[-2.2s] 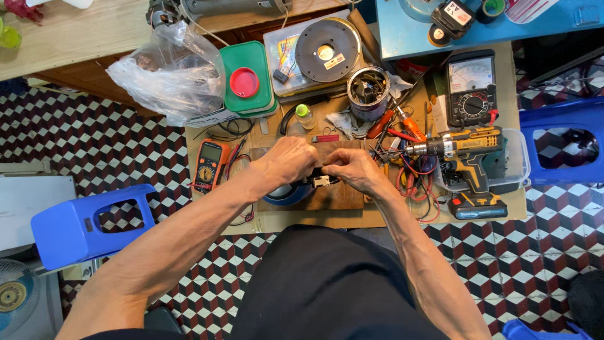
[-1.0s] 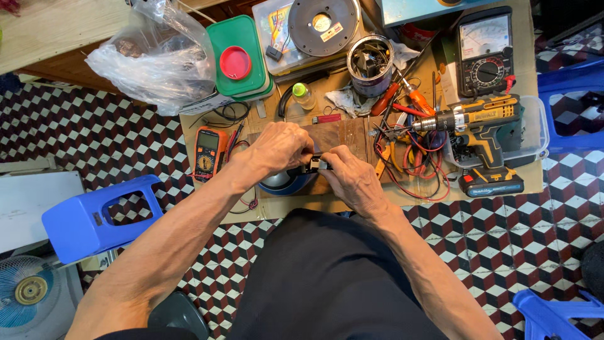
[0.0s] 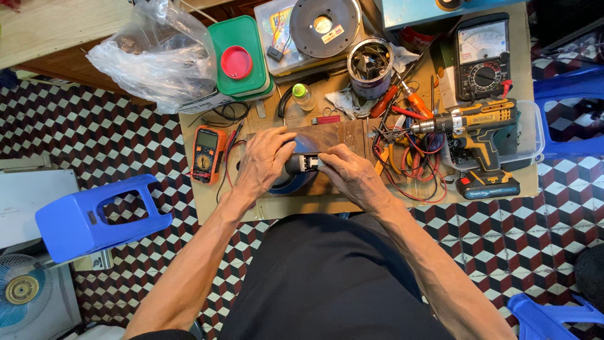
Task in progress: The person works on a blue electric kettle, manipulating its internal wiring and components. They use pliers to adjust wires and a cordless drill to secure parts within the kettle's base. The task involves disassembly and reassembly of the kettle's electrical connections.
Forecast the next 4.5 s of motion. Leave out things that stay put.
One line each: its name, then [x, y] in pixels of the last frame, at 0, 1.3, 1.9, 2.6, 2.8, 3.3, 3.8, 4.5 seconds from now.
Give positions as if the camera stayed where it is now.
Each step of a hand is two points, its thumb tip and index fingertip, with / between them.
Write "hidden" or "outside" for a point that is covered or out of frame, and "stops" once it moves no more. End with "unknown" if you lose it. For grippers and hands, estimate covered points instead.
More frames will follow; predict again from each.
blue electric kettle: [291, 167] [281, 165] stops
left hand: [294, 148]/[295, 135] [290, 142]/[292, 132] [289, 142]/[291, 132] [311, 168]/[306, 149] [312, 166]/[306, 150] [312, 166]/[306, 157] stops
right hand: [321, 170]/[321, 156] [321, 169]/[322, 155] [323, 169]/[321, 155] [324, 166]/[319, 151] [332, 166]/[327, 152] [349, 164]/[350, 153] [339, 159]/[338, 154] [336, 161]/[335, 156]

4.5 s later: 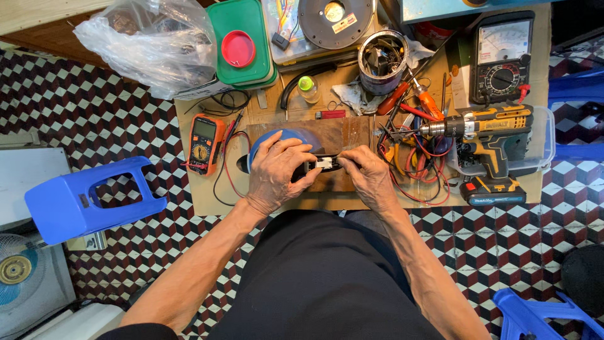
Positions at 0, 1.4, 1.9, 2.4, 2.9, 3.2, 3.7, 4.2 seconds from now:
blue electric kettle: [287, 161] [287, 161] [286, 146] [282, 128] [283, 120] [284, 127] [283, 148] [295, 164]
left hand: [316, 167]/[310, 159] [316, 173]/[308, 147] [300, 158]/[284, 114] [297, 130]/[283, 83] [294, 123]/[284, 76] [293, 138]/[277, 92] [304, 164]/[284, 124] [315, 163]/[292, 143]
right hand: [341, 162]/[340, 156] [330, 168]/[333, 152] [324, 143]/[327, 127] [319, 117]/[317, 100] [317, 108]/[314, 92] [311, 123]/[309, 107] [322, 150]/[324, 133] [321, 151]/[319, 132]

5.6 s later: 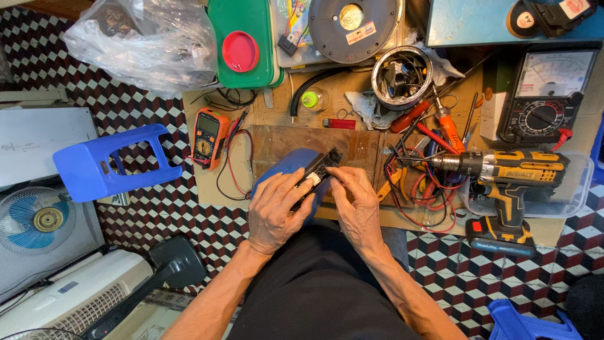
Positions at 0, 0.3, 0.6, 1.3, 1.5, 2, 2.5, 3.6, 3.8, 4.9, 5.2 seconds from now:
left hand: [310, 195]/[308, 179] [310, 192]/[307, 180] [314, 190]/[305, 176] [314, 189]/[304, 178] [313, 188]/[303, 179] [313, 191]/[305, 179] [314, 187]/[306, 176] stops
right hand: [334, 183]/[328, 170] [331, 184]/[323, 175] [330, 179]/[323, 174] [332, 174]/[330, 169] [333, 175]/[330, 172] [331, 174]/[329, 177] [333, 169]/[327, 167] [328, 174]/[333, 175] [327, 172]/[332, 174] [331, 170]/[332, 168] [334, 172]/[330, 171]

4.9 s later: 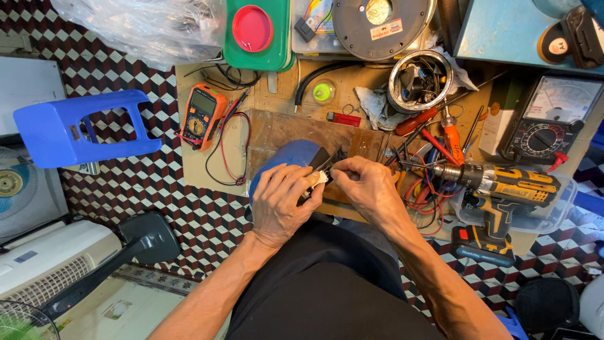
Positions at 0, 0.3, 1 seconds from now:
left hand: [320, 184]/[314, 174] [320, 185]/[314, 174] [319, 199]/[319, 175]

